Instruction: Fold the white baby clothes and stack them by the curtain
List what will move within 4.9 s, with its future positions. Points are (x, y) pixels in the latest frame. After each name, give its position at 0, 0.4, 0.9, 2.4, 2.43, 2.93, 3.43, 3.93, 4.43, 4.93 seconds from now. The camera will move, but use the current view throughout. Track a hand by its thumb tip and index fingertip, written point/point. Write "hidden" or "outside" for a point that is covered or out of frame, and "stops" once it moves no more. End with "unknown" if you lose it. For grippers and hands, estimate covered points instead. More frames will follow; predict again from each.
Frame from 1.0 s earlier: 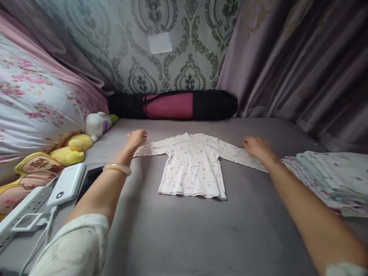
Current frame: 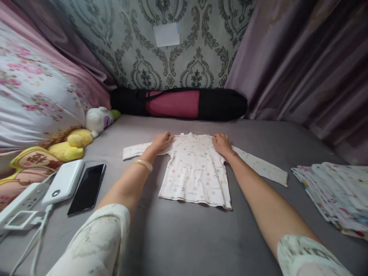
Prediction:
left hand: (172, 137)/(170, 138) (147, 145)/(141, 147) (133, 144)/(130, 144) (161, 184)/(157, 186) (160, 184)/(157, 185) (164, 184)/(157, 187) (171, 156)/(169, 160) (174, 157)/(171, 159) (172, 157)/(171, 147) (169, 155)/(171, 151)
right hand: (214, 138)/(214, 138) (178, 142)/(174, 141) (161, 147)/(167, 139) (228, 195)/(229, 193) (229, 195)/(229, 192) (230, 197)/(231, 194) (221, 161)/(223, 167) (223, 161)/(222, 162) (223, 161)/(225, 157) (226, 163)/(222, 160)

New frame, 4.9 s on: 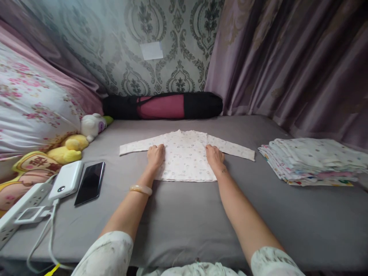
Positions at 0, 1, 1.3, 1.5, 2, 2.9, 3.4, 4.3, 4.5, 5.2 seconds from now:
left hand: (162, 149)/(163, 146) (179, 155)/(174, 148) (183, 164)/(179, 154) (178, 169)/(176, 158) (191, 165)/(195, 166) (209, 166)/(207, 156) (210, 165)/(201, 152) (175, 151)/(171, 144) (178, 152)/(171, 145) (181, 153)/(183, 147)
right hand: (209, 149)/(206, 148) (190, 156)/(192, 148) (190, 162)/(191, 152) (190, 170)/(189, 158) (209, 156)/(204, 156) (211, 136)/(206, 136) (202, 133)/(202, 132) (174, 139)/(175, 132) (174, 137)/(176, 132) (185, 166)/(184, 156)

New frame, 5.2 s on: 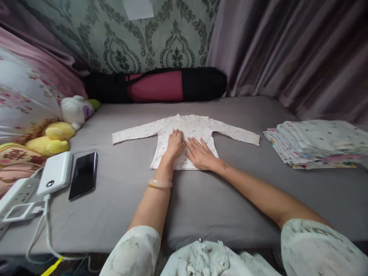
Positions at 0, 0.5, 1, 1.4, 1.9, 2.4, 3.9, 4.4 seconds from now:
left hand: (181, 140)/(182, 134) (179, 156)/(175, 144) (171, 156)/(170, 146) (171, 150)/(173, 145) (202, 133)/(206, 128) (211, 131)/(210, 122) (184, 113)/(184, 118) (181, 121)/(178, 112)
right hand: (187, 154)/(185, 143) (199, 158)/(196, 146) (199, 159)/(196, 147) (228, 135)/(222, 135) (250, 138)/(251, 135) (255, 115)/(258, 112) (202, 106)/(206, 99) (216, 110)/(210, 109)

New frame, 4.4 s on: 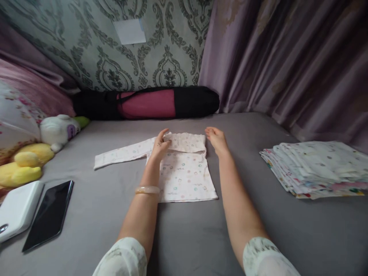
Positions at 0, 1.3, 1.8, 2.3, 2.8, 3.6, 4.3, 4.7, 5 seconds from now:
white patterned baby shirt: (182, 166) (180, 166) (181, 166) (181, 165) (178, 167) (180, 166) (178, 166) (173, 167) (179, 166)
left hand: (172, 142)/(169, 131) (159, 145)/(162, 137) (160, 146)/(164, 141) (154, 145)/(156, 140) (114, 153)/(109, 153) (104, 149)/(102, 150) (105, 122)/(106, 126) (126, 119)/(128, 123) (149, 121)/(158, 120)

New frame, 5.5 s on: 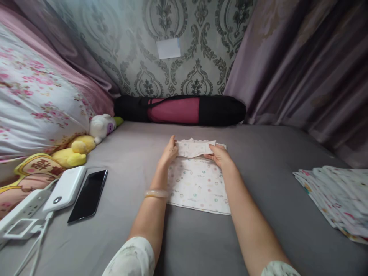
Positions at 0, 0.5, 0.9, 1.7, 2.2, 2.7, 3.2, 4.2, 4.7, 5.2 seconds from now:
left hand: (177, 145)/(175, 136) (182, 149)/(180, 142) (182, 146)/(184, 139) (191, 150)/(185, 144) (192, 151)/(184, 143) (197, 151)/(195, 142) (194, 153)/(192, 143) (181, 181)/(182, 167) (164, 204)/(170, 193) unknown
right hand: (208, 146)/(206, 144) (217, 151)/(218, 148) (214, 149)/(211, 144) (201, 153)/(206, 145) (210, 152)/(217, 146) (203, 149)/(203, 143) (206, 149)/(205, 142) (213, 188)/(207, 174) (232, 222)/(220, 210) (239, 216)/(227, 214)

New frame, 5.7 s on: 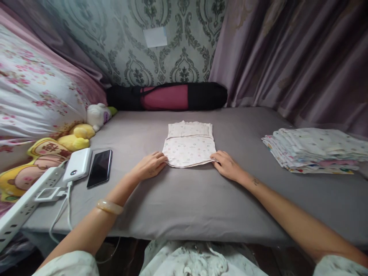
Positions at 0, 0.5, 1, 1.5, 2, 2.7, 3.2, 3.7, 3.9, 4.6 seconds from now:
white patterned baby shirt: (190, 145) (190, 145) (193, 154) (192, 145) (193, 140) stops
left hand: (165, 163)/(168, 163) (158, 161)/(168, 159) (155, 174)/(169, 172) (166, 141)/(168, 141) (169, 131)/(171, 129) (170, 133)/(171, 131) (171, 132)/(169, 131) (189, 137)/(187, 130) stops
right hand: (215, 162)/(210, 161) (223, 160)/(211, 160) (235, 170)/(219, 171) (221, 140)/(218, 141) (215, 130)/(215, 131) (214, 130)/(215, 132) (214, 129)/(216, 132) (191, 138)/(188, 131) stops

